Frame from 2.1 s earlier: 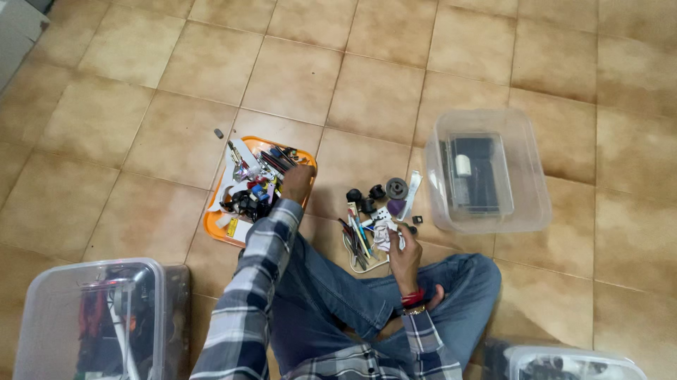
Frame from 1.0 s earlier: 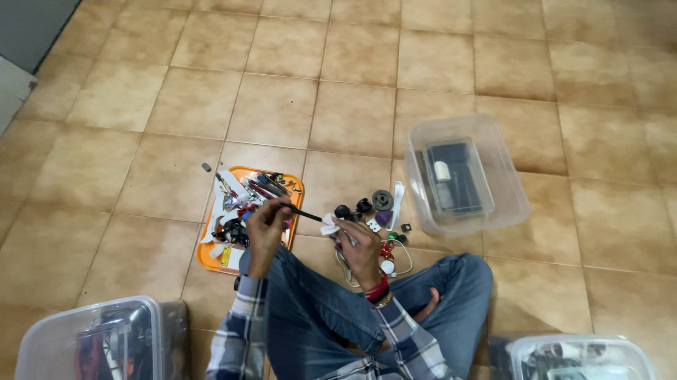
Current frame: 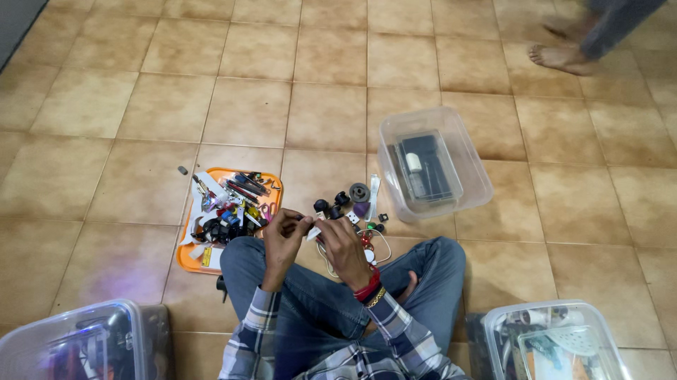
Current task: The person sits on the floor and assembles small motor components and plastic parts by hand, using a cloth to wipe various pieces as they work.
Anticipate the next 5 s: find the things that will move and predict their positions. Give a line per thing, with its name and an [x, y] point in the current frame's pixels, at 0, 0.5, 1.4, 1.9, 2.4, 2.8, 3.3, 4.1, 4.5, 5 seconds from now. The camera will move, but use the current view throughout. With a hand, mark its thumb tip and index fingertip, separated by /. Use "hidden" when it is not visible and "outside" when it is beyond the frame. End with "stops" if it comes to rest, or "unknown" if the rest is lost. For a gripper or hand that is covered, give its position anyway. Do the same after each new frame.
small white cloth: [315, 230] [311, 227] [348, 241] [345, 244] [340, 237] [330, 232] [316, 227] [340, 220] [332, 230] [319, 231]
long black pen-like stick: [304, 220] [303, 217] [324, 242] hidden hidden hidden hidden hidden hidden hidden
short thin black stick: hidden hidden hidden hidden hidden [246, 186] [301, 210] [311, 227] [316, 229] [317, 228]
left hand: [309, 217]/[301, 218] [300, 213]/[294, 218] [321, 226]/[315, 224] [253, 196]/[254, 198] [258, 199]/[258, 200] [255, 182]/[249, 175] [305, 206]/[304, 199] [308, 229]/[307, 226] [303, 228]/[303, 225] [318, 232]/[314, 228]
right hand: [325, 237]/[319, 220] [323, 231]/[317, 218] [351, 237]/[350, 229] [349, 237]/[346, 230] [342, 233]/[339, 227] [332, 228]/[328, 221] [314, 227]/[312, 222] [352, 224]/[352, 211] [341, 236]/[334, 222] [335, 240]/[325, 223]

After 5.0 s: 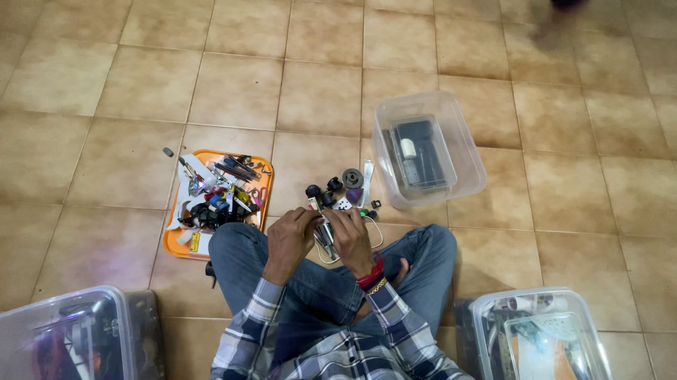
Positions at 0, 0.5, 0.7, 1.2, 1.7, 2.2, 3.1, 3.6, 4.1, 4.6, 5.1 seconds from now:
small white cloth: [322, 216] [320, 221] [336, 217] [345, 209] [347, 215] [343, 211] [341, 202] [338, 204] [334, 202] [296, 195] [312, 210]
slim metal tool: hidden hidden hidden hidden hidden hidden hidden hidden hidden [292, 199] [308, 211]
left hand: [320, 218]/[317, 213] [317, 217]/[311, 221] [308, 216]/[304, 222] [312, 214]/[306, 218] [317, 225]/[315, 219] [258, 187]/[261, 184] [222, 185]/[227, 178] [229, 172]/[231, 166] [243, 160]/[245, 153] [278, 191]/[279, 186] [294, 200]/[294, 196]
right hand: [337, 225]/[328, 208] [339, 230]/[328, 212] [355, 227]/[344, 208] [364, 219]/[356, 203] [361, 223]/[353, 210] [358, 217]/[350, 206] [352, 207]/[346, 197] [353, 207]/[345, 197] [345, 208]/[340, 197] [311, 203]/[306, 192] [322, 226]/[319, 207]

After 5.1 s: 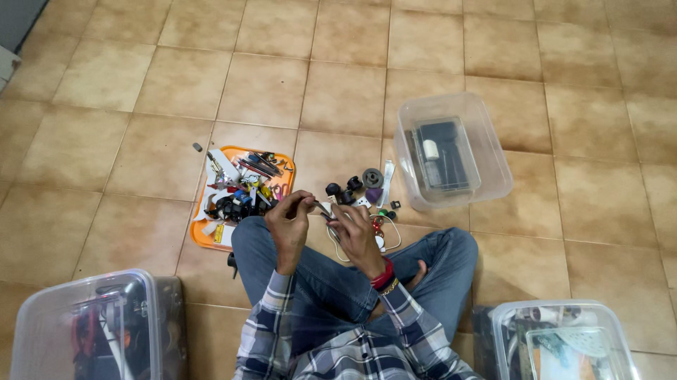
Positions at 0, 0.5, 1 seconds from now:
small white cloth: [327, 208] [342, 212] [342, 211]
slim metal tool: [323, 209] [331, 211] [336, 215]
left hand: [309, 198]/[310, 194] [317, 204]/[318, 200] [333, 213]/[335, 208]
right hand: [335, 224]/[333, 205] [354, 221]/[348, 209] [356, 222]/[348, 207]

